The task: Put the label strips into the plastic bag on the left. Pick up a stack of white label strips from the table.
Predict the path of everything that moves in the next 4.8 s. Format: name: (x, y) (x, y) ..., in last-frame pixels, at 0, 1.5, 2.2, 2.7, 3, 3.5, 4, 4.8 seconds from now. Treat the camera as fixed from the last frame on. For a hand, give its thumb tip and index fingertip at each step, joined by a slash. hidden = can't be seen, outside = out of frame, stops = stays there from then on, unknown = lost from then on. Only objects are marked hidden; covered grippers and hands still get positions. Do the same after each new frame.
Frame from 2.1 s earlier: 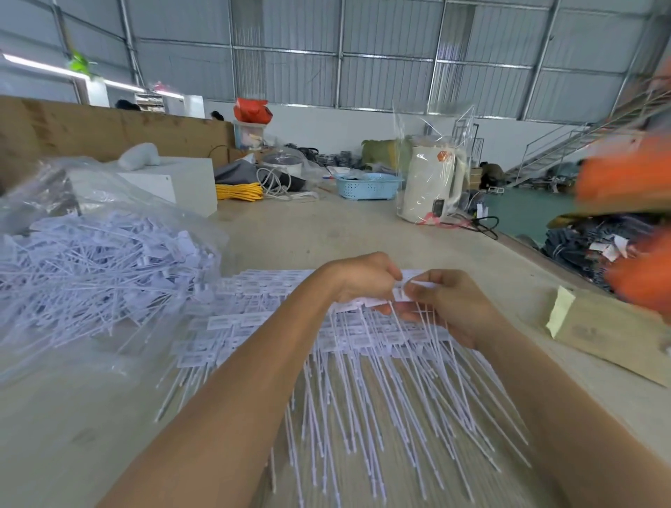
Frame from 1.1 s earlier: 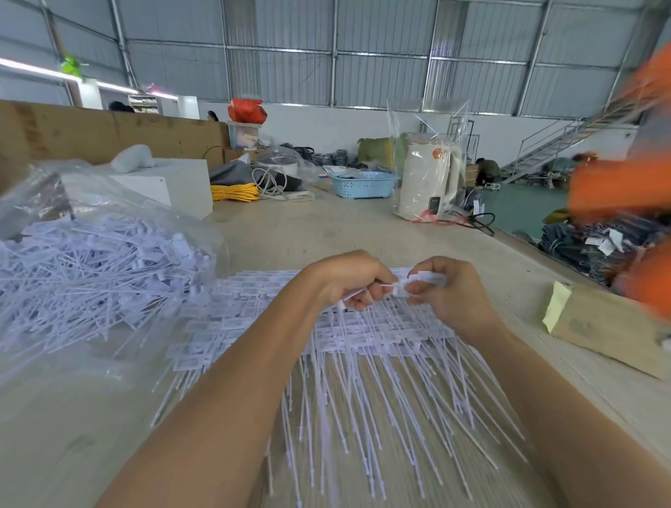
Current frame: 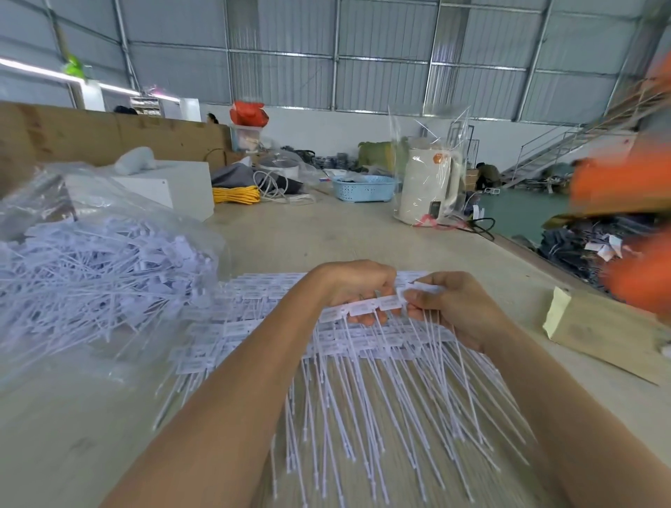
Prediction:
bunch of white label strips: (409, 295) (416, 290) (462, 264) (453, 257) (418, 257) (136, 268) hidden hidden
clear plastic bag of labels: (105, 272) (105, 272) (105, 272) (105, 272) (105, 272) (105, 272) (85, 262) (59, 261)
left hand: (387, 292)/(389, 308) (386, 293)/(384, 309) (376, 281)/(377, 298) (455, 252)/(428, 275) (423, 293)/(413, 285) (113, 287)/(130, 294) (107, 279)/(124, 237) (172, 275)/(160, 240)
right hand: (402, 295)/(405, 296) (404, 293)/(412, 288) (450, 264)/(455, 252) (451, 242)/(449, 231) (414, 227)/(416, 220) (162, 217)/(178, 205) (211, 274)/(214, 243) (225, 276)/(218, 224)

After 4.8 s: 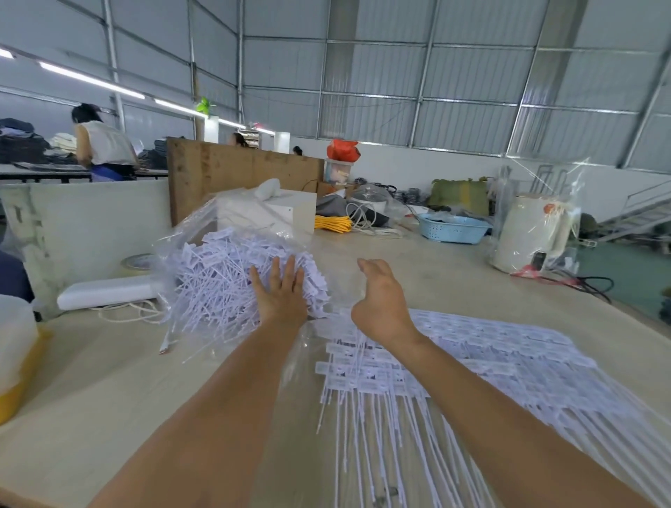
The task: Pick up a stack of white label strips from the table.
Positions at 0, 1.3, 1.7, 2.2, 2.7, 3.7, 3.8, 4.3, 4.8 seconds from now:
bunch of white label strips: hidden (504, 355) (501, 356) (477, 347) (482, 358) (477, 340) (477, 337) (499, 356) (505, 343)
clear plastic bag of labels: (243, 272) (282, 288) stops
left hand: (302, 294)/(296, 262) (508, 353)/(484, 356) (487, 345)/(478, 358) (488, 335)/(483, 358) (467, 338)/(484, 329) (492, 330)/(474, 338) (491, 324)/(475, 343) (502, 304)/(476, 364) (492, 338)/(480, 356)
right hand: (363, 304)/(360, 257) (505, 350)/(513, 359) (502, 354)/(498, 359) (566, 332)/(567, 343) (490, 351)/(483, 346) (555, 323)/(556, 326) (587, 318)/(591, 319) (482, 354)/(488, 362) (504, 336)/(505, 340)

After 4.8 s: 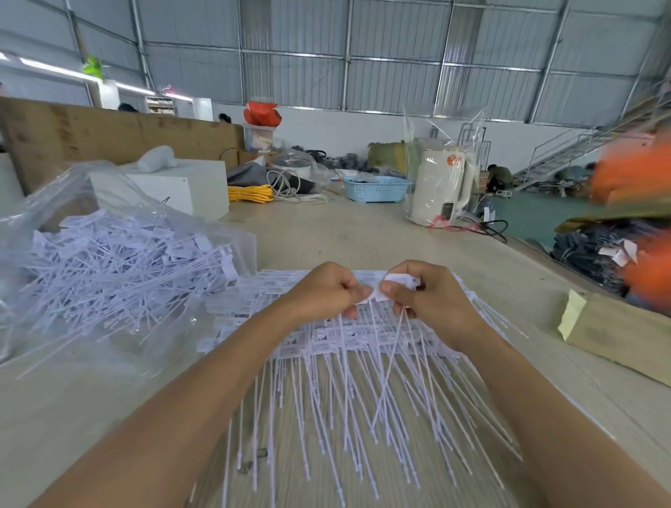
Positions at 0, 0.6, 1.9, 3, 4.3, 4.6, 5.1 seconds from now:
bunch of white label strips: (384, 289) (384, 283) (389, 285) (389, 292) (426, 258) (338, 244) (122, 271)
left hand: (374, 286)/(362, 305) (369, 276)/(360, 286) (378, 265)/(368, 294) (377, 263)/(358, 293) (397, 267)/(399, 254) (303, 258)/(325, 231) (73, 294)/(101, 272)
right hand: (382, 283)/(383, 286) (384, 276)/(384, 277) (384, 283)/(384, 283) (391, 281)/(381, 284) (427, 235)/(424, 241) (350, 207)/(338, 224) (200, 280)/(224, 265)

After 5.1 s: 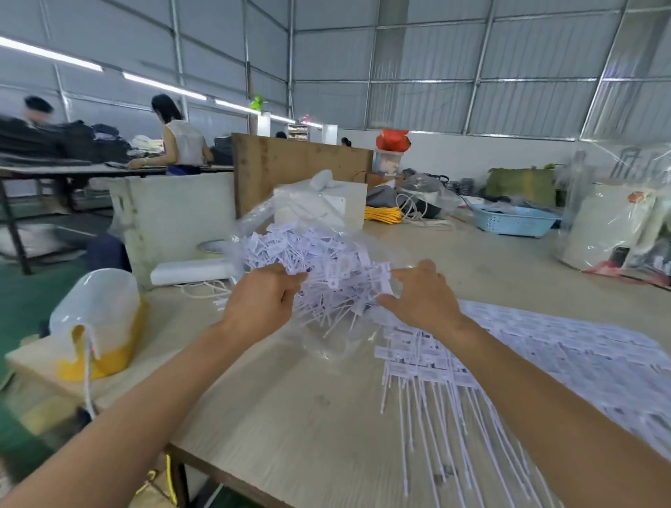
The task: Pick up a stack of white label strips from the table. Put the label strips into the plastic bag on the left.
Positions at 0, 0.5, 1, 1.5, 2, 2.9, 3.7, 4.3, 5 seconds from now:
long stack of white label strips: hidden hidden hidden (535, 317) (564, 305) (544, 357) (506, 350) (543, 355) (561, 303)
clear plastic bag of labels: (312, 270) (307, 262) (315, 267) (416, 273) stops
left hand: (288, 286)/(305, 272) (323, 273)/(324, 261) (334, 274)/(319, 257) (497, 331)/(498, 316) (544, 301)/(539, 290) (520, 353)/(479, 335) (393, 299)/(389, 292) (457, 303)/(409, 279) (560, 293)/(518, 288)
right hand: (376, 292)/(391, 282) (399, 288)/(402, 245) (529, 304)/(523, 287) (652, 368)/outside outside outside outside outside outside

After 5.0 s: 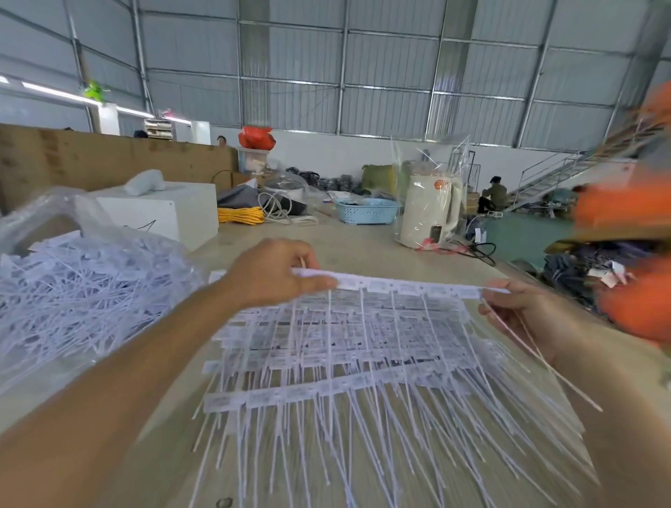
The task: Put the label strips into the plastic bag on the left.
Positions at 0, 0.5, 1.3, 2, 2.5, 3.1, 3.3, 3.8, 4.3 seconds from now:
long stack of white label strips: (359, 286) (354, 330) (356, 332) (354, 333) (345, 333) (341, 332) (330, 327) (341, 331) (343, 331)
left hand: (339, 279)/(315, 279) (402, 309)/(386, 298) (426, 304)/(420, 321) (413, 325)/(423, 324) (412, 316)/(401, 334) (411, 310)/(403, 322) (402, 308)/(404, 324) (398, 327)/(408, 309) (397, 316)/(386, 333)
right hand: (481, 299)/(480, 293) (430, 326)/(437, 330) (434, 313)/(433, 316) (426, 308)/(430, 314) (422, 318)/(419, 322) (434, 312)/(430, 316) (486, 288)/(490, 290) (406, 314)/(407, 316) (406, 321)/(405, 318)

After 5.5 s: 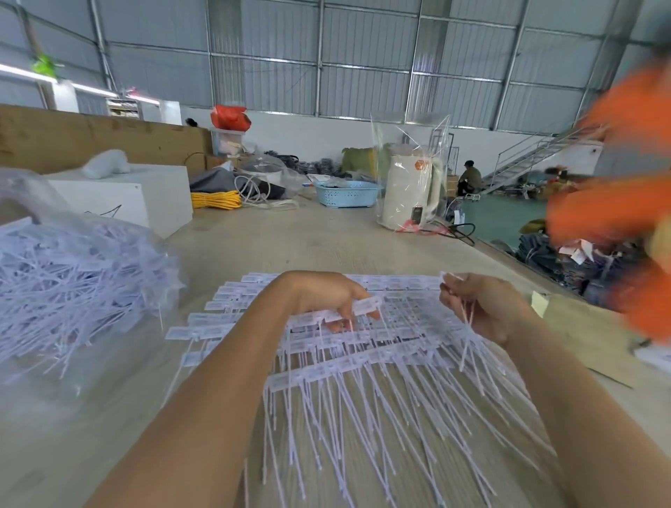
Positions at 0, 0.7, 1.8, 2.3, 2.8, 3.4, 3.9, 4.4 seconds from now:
long stack of white label strips: (309, 318) (313, 309) (311, 309) (301, 302) (313, 244) (330, 317) (334, 307) (336, 301)
left hand: (346, 314)/(373, 318) (363, 306)/(352, 316) (355, 301)/(346, 303) (346, 296)/(332, 308) (388, 212)/(376, 240) (374, 310)/(381, 317) (381, 293)/(365, 312) (372, 288)/(362, 296)
right hand: (440, 279)/(445, 283) (373, 298)/(369, 292) (376, 307)/(374, 299) (413, 324)/(422, 319) (405, 319)/(412, 319) (393, 290)/(392, 290) (389, 292)/(386, 285) (387, 296)/(388, 291)

